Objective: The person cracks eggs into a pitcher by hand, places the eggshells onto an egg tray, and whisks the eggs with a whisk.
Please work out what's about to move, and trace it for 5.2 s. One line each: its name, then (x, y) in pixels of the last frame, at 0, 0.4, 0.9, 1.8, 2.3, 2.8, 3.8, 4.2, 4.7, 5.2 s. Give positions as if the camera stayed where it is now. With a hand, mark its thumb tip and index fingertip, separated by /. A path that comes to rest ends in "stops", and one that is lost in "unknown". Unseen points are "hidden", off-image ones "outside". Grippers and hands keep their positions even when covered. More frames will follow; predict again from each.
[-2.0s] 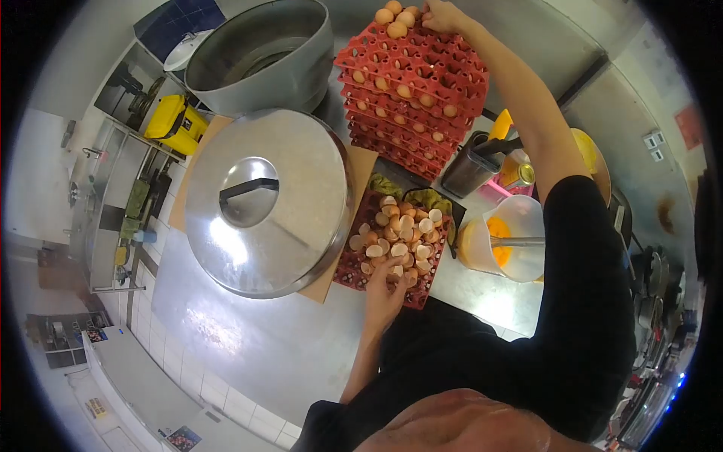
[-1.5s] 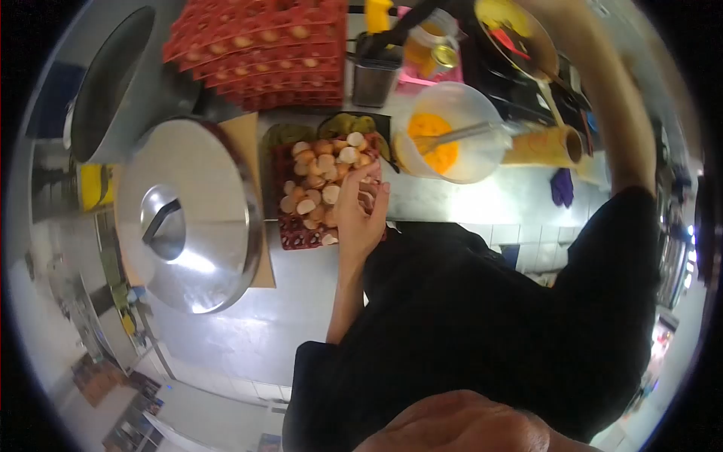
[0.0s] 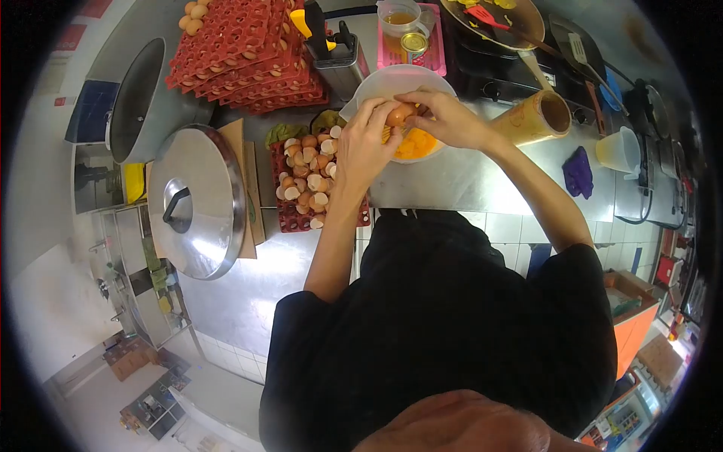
metal whisk: (396, 125) (396, 125) (396, 125) (396, 125) (401, 125) (405, 121) (413, 115) (417, 115) (412, 122) (415, 122)
brown egg: (399, 115) (378, 112) (355, 123) (343, 134) (352, 132) (355, 130) hidden hidden hidden (300, 136)
left hand: (393, 127)/(394, 104) (383, 121)/(379, 97) (362, 131)/(349, 111) (348, 142)/(336, 123) (357, 140)/(344, 122) (361, 137)/(349, 118) (367, 98)/(368, 93) (368, 98)/(367, 99) (364, 97)/(368, 91) (325, 136)/(309, 125)
right hand: (410, 118)/(397, 103) (427, 105)/(415, 90) (385, 119)/(384, 120) (407, 124)/(403, 116) (417, 125)/(419, 122) (422, 121)/(421, 118) (437, 117)/(428, 107) (442, 118)/(432, 106) (428, 125)/(428, 120) (428, 105)/(417, 87)

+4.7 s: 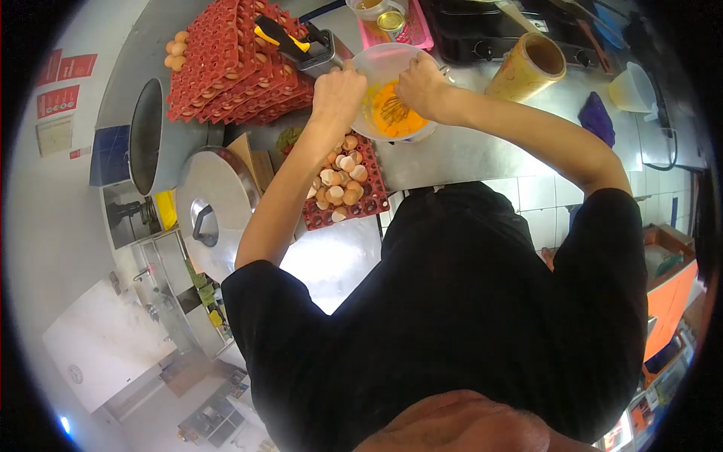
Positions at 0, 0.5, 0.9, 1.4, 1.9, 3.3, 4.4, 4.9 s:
brown egg: hidden (291, 138) (314, 173) hidden hidden hidden hidden hidden
brown egg: (182, 37) hidden hidden hidden hidden hidden (395, 91) (368, 89)
left hand: (348, 87)/(351, 80) (313, 133)/(298, 126) (325, 175)/(312, 165) (315, 176)/(295, 166) unknown
right hand: (418, 99)/(418, 93) (409, 79)/(391, 64) (404, 87)/(389, 74) (264, 18)/(240, 7) unknown

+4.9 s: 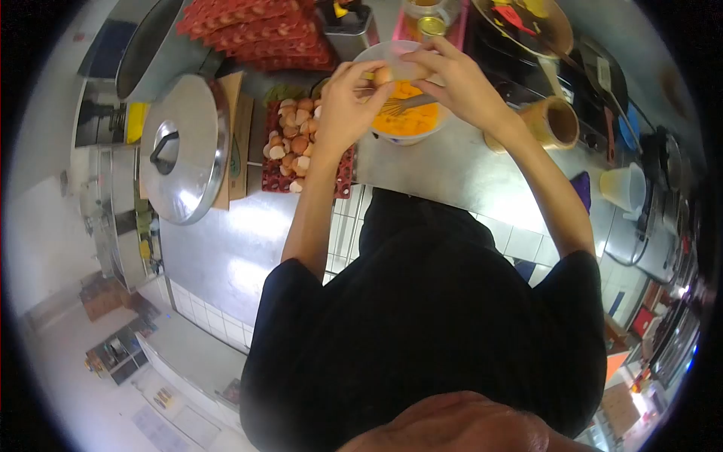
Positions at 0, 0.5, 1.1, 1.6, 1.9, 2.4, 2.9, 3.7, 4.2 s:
brown egg: (383, 77) (294, 145) (265, 137) hidden hidden hidden hidden hidden hidden
brown egg: hidden hidden hidden outside outside (441, 40) (454, 118) (413, 89) (396, 85)
brown egg: outside outside outside outside outside outside (152, 51) (378, 104) (372, 102)
left hand: (393, 87)/(383, 65) (288, 146)/(290, 138) (271, 146)/(269, 133) (151, 55)/(148, 44) unknown
right hand: (418, 84)/(409, 58) (304, 154)/(286, 133) (181, 17)/(175, 5) outside unknown

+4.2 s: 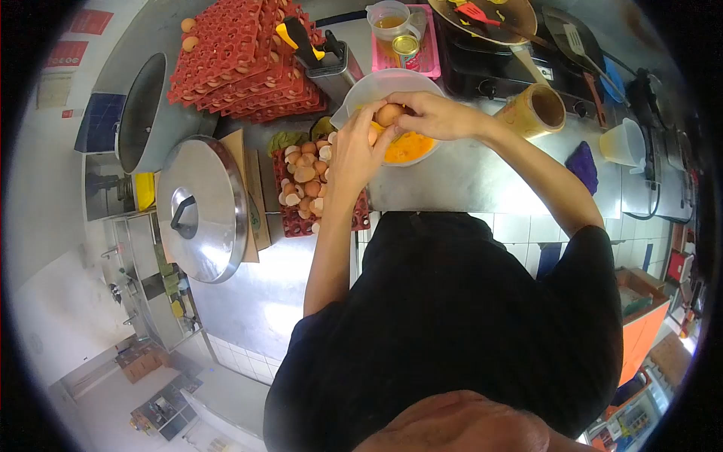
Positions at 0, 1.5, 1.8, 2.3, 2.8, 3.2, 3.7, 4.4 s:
brown egg: (389, 114) (321, 198) (295, 224) stops
brown egg: (371, 136) (325, 215) (314, 228) (298, 248) (403, 161) (443, 136) (431, 133) (397, 120)
left hand: (394, 128)/(383, 103) (310, 206)/(307, 200) (291, 230)/(289, 228) (297, 230)/(281, 226) (406, 166)/(403, 133) (420, 136)/(408, 107) (418, 139)/(410, 109) (403, 132)/(394, 108)
right hand: (395, 119)/(383, 111) (310, 213)/(287, 202) (295, 235)/(282, 228) (361, 187)/(352, 179) (408, 181)/(403, 151) (452, 140)/(453, 117) (432, 141)/(434, 124) (404, 132)/(397, 112)

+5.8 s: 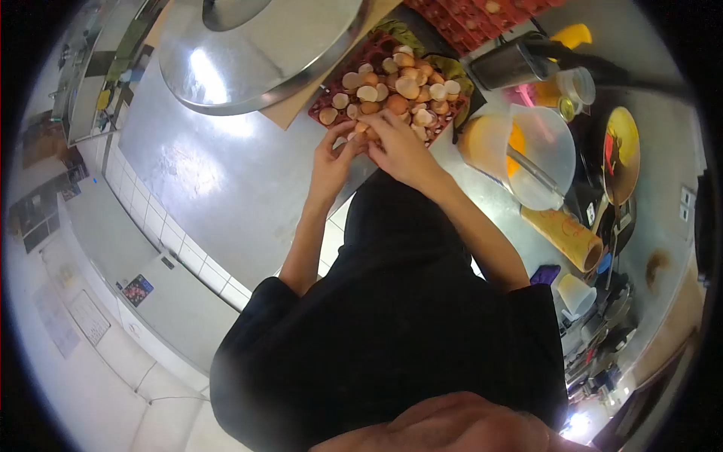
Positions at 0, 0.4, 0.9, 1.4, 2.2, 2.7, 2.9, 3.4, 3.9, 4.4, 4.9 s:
brown egg: (364, 130) (325, 131) hidden hidden hidden hidden hidden hidden hidden hidden hidden
brown egg: hidden hidden hidden (547, 8) (553, 213) (549, 209) (547, 211) (553, 178) (544, 162) (544, 159) (543, 148)
left hand: (358, 135)/(356, 121) (339, 131)/(329, 114) (368, 122)/(362, 102) (386, 122)/(382, 99) (540, 198)/(559, 181) (545, 201)/(564, 184) (545, 200)/(563, 185) (551, 188)/(574, 172) (547, 174)/(563, 158) (546, 173)/(562, 154) (546, 155)/(565, 147)
right hand: (373, 141)/(362, 117) (378, 75)/(372, 45) unknown

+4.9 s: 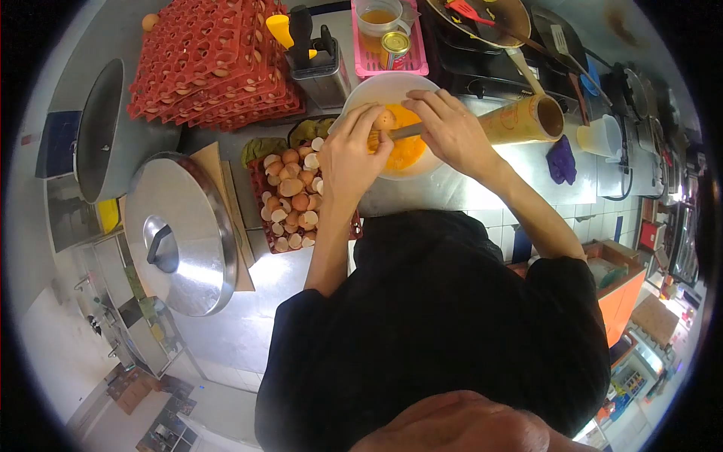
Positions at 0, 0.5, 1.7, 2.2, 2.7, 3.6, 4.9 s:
brown egg: (384, 120) (376, 136) (307, 213) hidden hidden hidden hidden
brown egg: (150, 21) hidden hidden hidden hidden (455, 143) (404, 130)
left hand: (380, 131)/(381, 107) (380, 153)/(358, 131) (314, 212)/(309, 200) unknown
right hand: (423, 128)/(412, 103) (390, 155)/(372, 122) (114, 83)/(114, 61) unknown

